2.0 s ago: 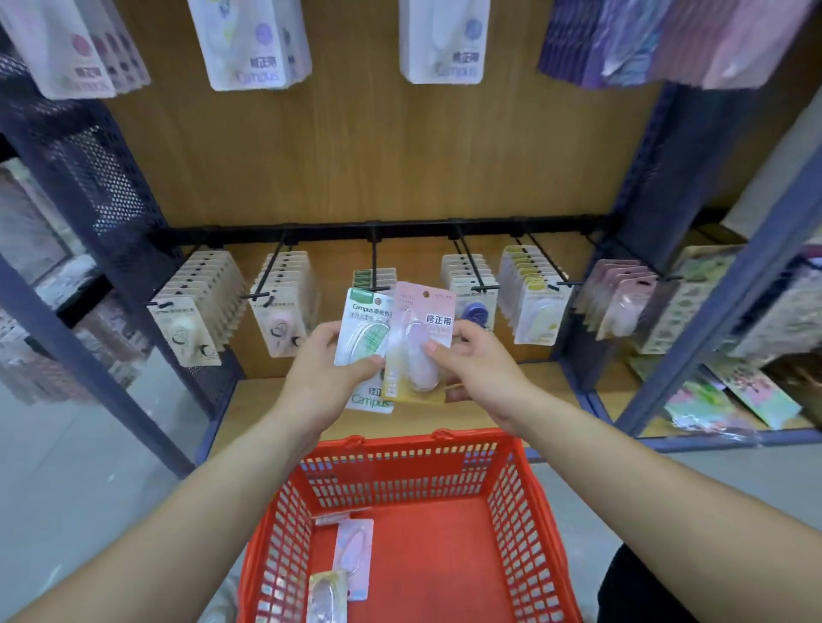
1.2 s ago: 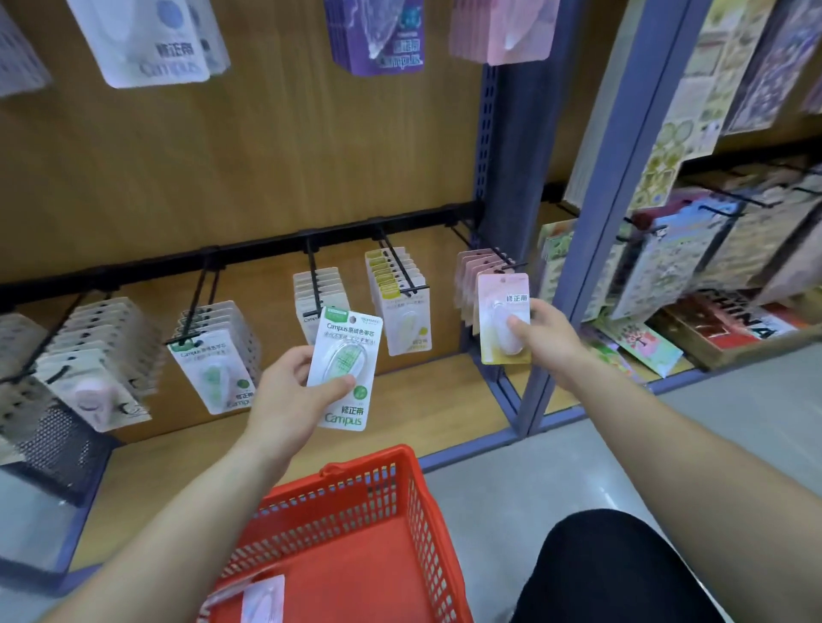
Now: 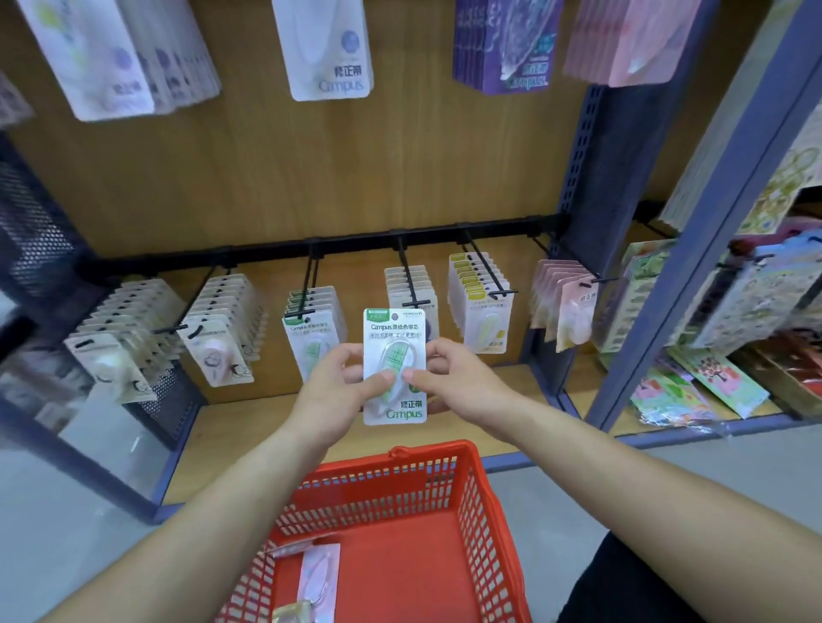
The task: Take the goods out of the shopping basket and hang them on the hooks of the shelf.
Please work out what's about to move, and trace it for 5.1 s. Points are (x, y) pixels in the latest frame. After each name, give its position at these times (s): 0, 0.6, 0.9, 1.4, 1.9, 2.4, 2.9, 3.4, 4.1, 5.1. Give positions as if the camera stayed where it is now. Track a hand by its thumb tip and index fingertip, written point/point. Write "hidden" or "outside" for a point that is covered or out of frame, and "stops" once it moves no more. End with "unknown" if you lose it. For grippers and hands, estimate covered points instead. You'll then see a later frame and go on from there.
green and white Campus correction tape pack: (394, 366) (319, 362) (318, 354) stops
pink and yellow correction tape pack: (292, 614) (292, 614) (292, 614) (292, 614) outside outside (320, 616) (332, 608) (314, 601) (193, 569)
pink and blue patterned correction tape pack: (319, 581) (319, 581) (319, 581) (319, 581) (319, 581) (318, 589) (348, 585) (331, 560) hidden (162, 571)
left hand: (391, 376)/(381, 357) (248, 405)/(243, 377) (245, 395)/(244, 371) (261, 536)/(262, 517) outside/(287, 615) outside/(300, 589) outside/(304, 606) (322, 598)/(316, 555) (301, 614)/(291, 584) (186, 589)/(182, 564)
right hand: (405, 370)/(407, 362) (318, 356)/(318, 352) (319, 348)/(324, 347) (353, 488)/(368, 492) (344, 582)/(349, 561) (317, 596)/(326, 566) (349, 580)/(352, 572) (335, 609)/(331, 563) (332, 579)/(338, 551) (292, 555)/(298, 532)

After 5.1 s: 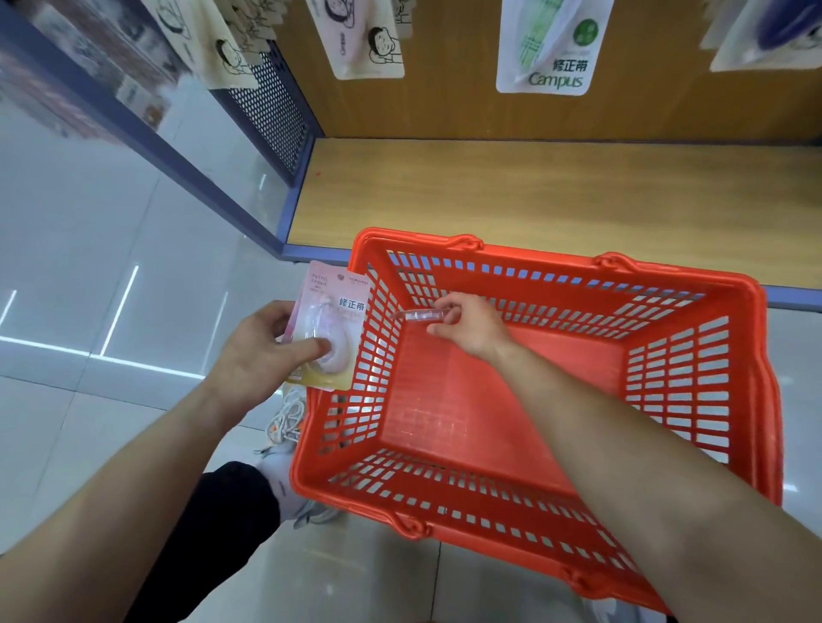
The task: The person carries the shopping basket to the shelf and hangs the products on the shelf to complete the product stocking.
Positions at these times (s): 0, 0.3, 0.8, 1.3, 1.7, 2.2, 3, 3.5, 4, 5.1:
pink and yellow correction tape pack: (329, 326) (330, 320) (349, 298) (524, 277) (572, 187) (527, 180) outside outside outside hidden
pink and blue patterned correction tape pack: (295, 321) (296, 317) (314, 304) (389, 250) (468, 126) (453, 102) (782, 52) outside outside hidden
yellow and white Campus correction tape pack: (426, 315) (418, 310) (483, 301) (730, 296) (681, 292) (701, 160) outside outside outside outside
left hand: (324, 345)/(317, 318) (332, 338)/(320, 312) (356, 313)/(347, 290) (503, 301)/(466, 212) (529, 234)/(489, 156) (529, 193)/(475, 133) (756, 223)/(654, 119) outside outside outside
right hand: (427, 331)/(433, 309) (418, 312)/(428, 308) (491, 289)/(495, 305) (761, 202)/(723, 279) (686, 219)/(633, 231) (688, 206)/(704, 130) outside outside outside outside

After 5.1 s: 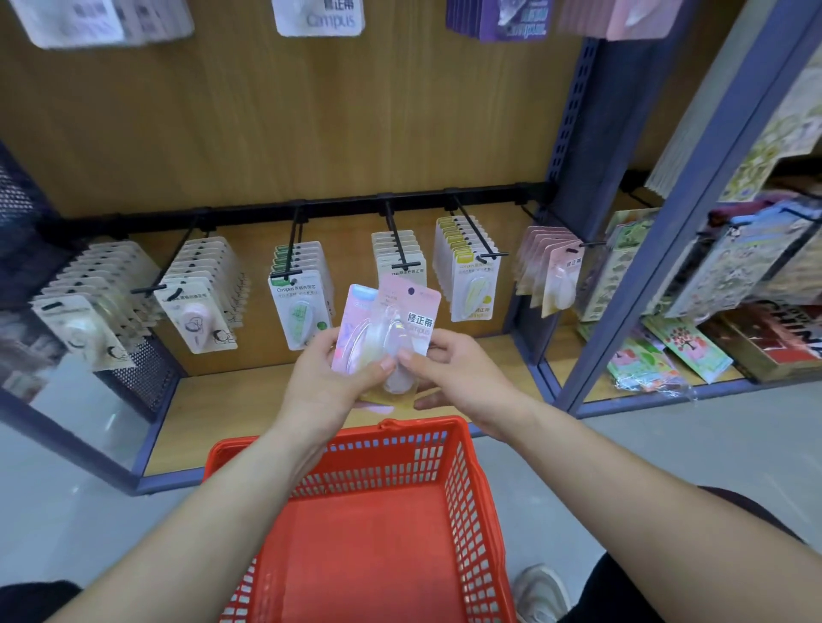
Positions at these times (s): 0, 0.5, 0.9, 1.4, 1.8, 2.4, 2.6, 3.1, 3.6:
pink and yellow correction tape pack: (402, 339) (513, 312) (560, 292) (567, 285) stops
pink and blue patterned correction tape pack: (358, 337) (358, 355) (393, 343) (400, 340) (416, 331) (446, 280) (526, 191) outside outside
left hand: (392, 363)/(371, 334) (361, 372)/(354, 348) (395, 361)/(386, 338) (402, 355)/(395, 335) (418, 343)/(409, 324) (407, 299)/(389, 269) (432, 254)/(421, 223) outside (535, 1)/outside
right hand: (398, 350)/(392, 343) (516, 315)/(514, 295) (564, 295)/(559, 280) (579, 284)/(582, 265) (509, 286)/(503, 290) (455, 300)/(458, 272) (537, 209)/(561, 166) outside outside

